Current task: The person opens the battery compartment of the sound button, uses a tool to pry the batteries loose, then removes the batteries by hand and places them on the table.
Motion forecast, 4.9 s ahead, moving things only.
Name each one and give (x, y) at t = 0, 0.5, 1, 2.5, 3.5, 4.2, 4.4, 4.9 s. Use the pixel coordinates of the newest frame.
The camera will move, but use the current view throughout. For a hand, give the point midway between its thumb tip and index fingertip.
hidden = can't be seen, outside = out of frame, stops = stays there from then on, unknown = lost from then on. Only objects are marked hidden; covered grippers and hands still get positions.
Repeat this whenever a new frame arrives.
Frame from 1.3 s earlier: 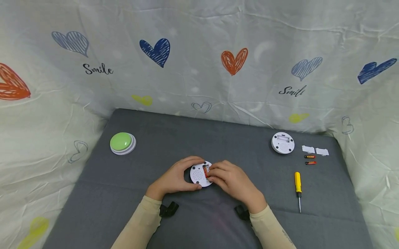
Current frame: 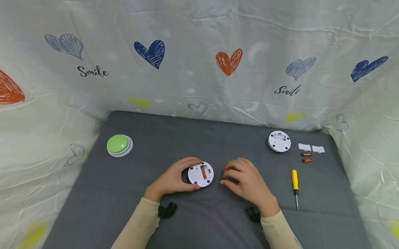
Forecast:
orange and black battery: (226, 169) hidden hidden (319, 157) stops
right hand: (211, 179) (285, 165) (304, 159) (274, 157) (193, 169) stops

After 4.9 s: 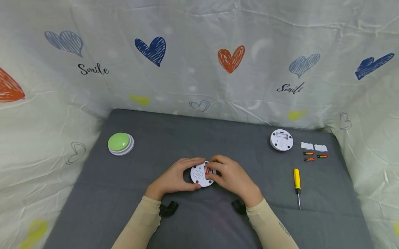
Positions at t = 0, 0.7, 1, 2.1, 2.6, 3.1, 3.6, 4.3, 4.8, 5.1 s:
orange and black battery: (208, 171) (210, 169) (227, 169) (319, 167) (323, 163) (322, 161) stops
right hand: (194, 170) (197, 168) (213, 167) (302, 166) (306, 162) (305, 160) (304, 160) (260, 170) (205, 172) (195, 174)

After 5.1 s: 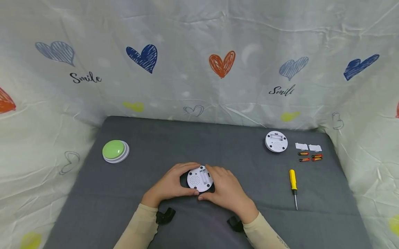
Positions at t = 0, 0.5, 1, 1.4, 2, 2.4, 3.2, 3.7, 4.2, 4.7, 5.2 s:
round sound button with white base: (200, 179) (202, 177) (210, 173) (225, 162) (243, 145) (247, 140) stops
left hand: (188, 177) (187, 175) (195, 171) (205, 162) (225, 145) (229, 140) (228, 139) (219, 161) (178, 179) (123, 167) (99, 154)
right hand: (191, 179) (196, 176) (203, 171) (218, 163) (237, 147) (241, 142) (242, 143) (223, 165) (175, 183) (141, 173) (122, 158)

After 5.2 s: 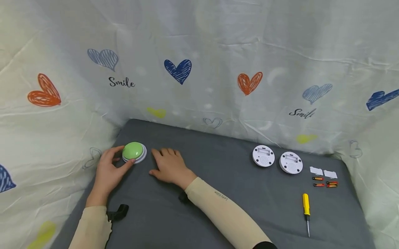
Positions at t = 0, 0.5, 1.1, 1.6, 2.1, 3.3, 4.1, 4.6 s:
green sound button with white base: (134, 152) (133, 153) (134, 155) (140, 159) (155, 168) (190, 180) (208, 191) (210, 192)
left hand: (121, 153) (121, 151) (122, 154) (128, 158) (144, 166) (179, 178) (196, 189) (199, 190)
right hand: (141, 159) (128, 151) (128, 153) (134, 157) (149, 166) (183, 177) (202, 187) (204, 189)

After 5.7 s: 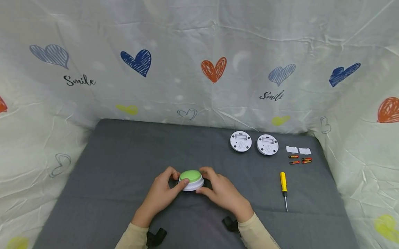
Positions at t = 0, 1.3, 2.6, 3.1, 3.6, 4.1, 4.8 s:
right hand: (187, 179) (183, 182) (188, 177) (186, 179) (184, 182) (180, 186) (179, 189)

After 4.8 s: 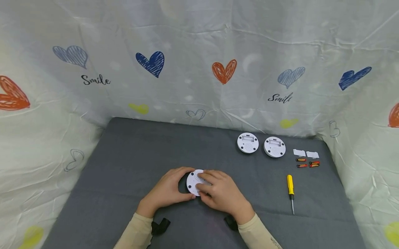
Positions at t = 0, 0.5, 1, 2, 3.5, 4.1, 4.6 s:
white plastic battery cover: (198, 189) (198, 189) (199, 189) (198, 188) (203, 179) (206, 181) (209, 182)
right hand: (187, 187) (186, 187) (186, 187) (185, 187) (191, 178) (192, 182) (195, 183)

